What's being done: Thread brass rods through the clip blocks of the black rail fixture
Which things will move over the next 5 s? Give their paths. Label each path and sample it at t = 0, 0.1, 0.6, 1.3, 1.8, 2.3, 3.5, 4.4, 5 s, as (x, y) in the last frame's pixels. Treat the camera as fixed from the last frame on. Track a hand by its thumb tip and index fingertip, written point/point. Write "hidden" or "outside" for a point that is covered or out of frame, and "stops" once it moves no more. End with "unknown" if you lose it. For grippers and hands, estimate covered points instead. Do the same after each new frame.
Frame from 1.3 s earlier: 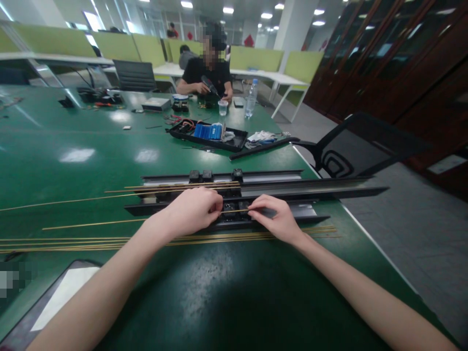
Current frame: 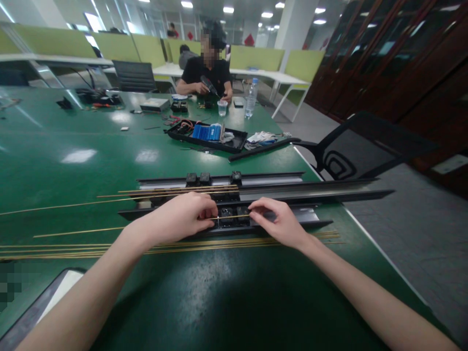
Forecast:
thin brass rod: (126, 227) (121, 229) (111, 233) (122, 231) (125, 231) stops
left hand: (213, 222)/(215, 221) (210, 223)/(213, 218) (205, 229)/(209, 212) (214, 229)/(216, 208) (214, 230)/(213, 211) stops
right hand: (252, 215)/(249, 212) (249, 218)/(246, 214) (247, 218)/(246, 221) (246, 218)/(246, 221) (248, 217)/(247, 220) (249, 218)/(248, 220) (260, 214)/(260, 217) (249, 219)/(250, 220) (251, 218)/(251, 221)

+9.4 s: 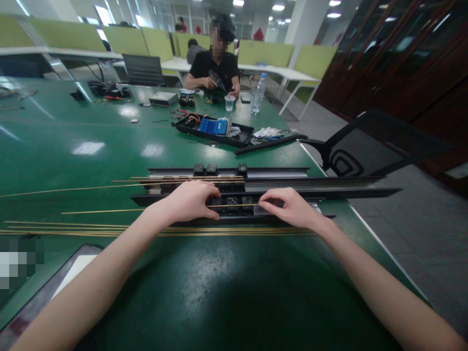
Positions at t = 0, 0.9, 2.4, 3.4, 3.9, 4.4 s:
right hand: (261, 204)/(259, 208) (250, 206)/(254, 211) (254, 207)/(258, 213) (258, 206)/(258, 214) (259, 207)/(260, 216) (267, 203)/(271, 214)

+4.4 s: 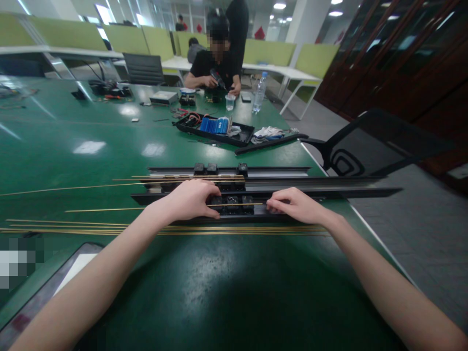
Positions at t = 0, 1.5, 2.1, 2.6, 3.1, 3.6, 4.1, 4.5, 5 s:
right hand: (268, 203)/(271, 213) (248, 204)/(254, 211) (250, 205)/(254, 211) (252, 205)/(256, 212) (254, 206)/(257, 213) stops

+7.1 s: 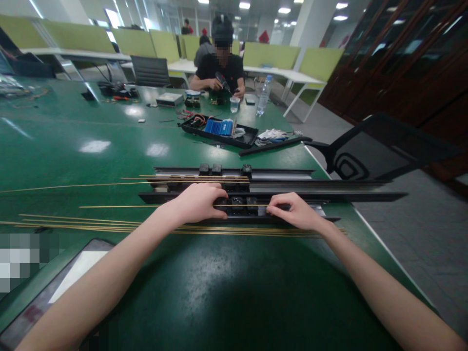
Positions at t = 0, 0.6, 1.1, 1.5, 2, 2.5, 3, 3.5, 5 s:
right hand: (268, 210)/(271, 217) (256, 205)/(258, 209) (252, 208)/(257, 215) (254, 207)/(258, 216) (255, 207)/(259, 216) (257, 208)/(261, 216) (258, 208)/(262, 216) (260, 208)/(263, 216) (265, 209)/(267, 218)

